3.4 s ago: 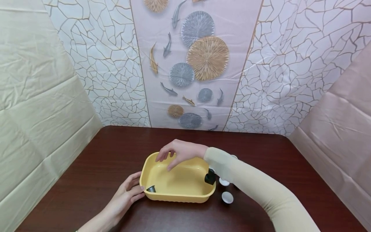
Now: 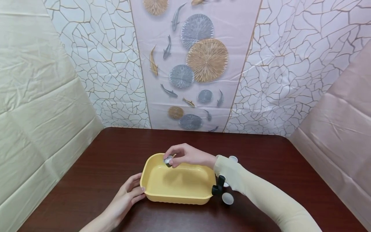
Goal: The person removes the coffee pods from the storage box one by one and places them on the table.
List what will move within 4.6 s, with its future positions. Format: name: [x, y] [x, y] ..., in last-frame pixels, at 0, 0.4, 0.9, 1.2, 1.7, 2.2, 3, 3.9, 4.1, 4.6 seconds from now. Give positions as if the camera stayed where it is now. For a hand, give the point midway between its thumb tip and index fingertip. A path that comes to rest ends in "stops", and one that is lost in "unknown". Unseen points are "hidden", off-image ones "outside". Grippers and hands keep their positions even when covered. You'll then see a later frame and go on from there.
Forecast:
dark coffee pod with silver top: [169, 161] [172, 165] [186, 165] [194, 168] [208, 171] [229, 172] [242, 195] [242, 198] stops
right hand: [171, 161] [175, 164] [189, 166] [196, 168] [209, 170] [230, 171] [244, 193] [244, 196] stops

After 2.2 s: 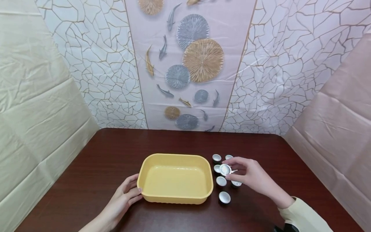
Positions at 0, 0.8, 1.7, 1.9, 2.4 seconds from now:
dark coffee pod with silver top: [225, 171] [239, 193] [239, 196] stops
right hand: [227, 170] [240, 192] [241, 194] stops

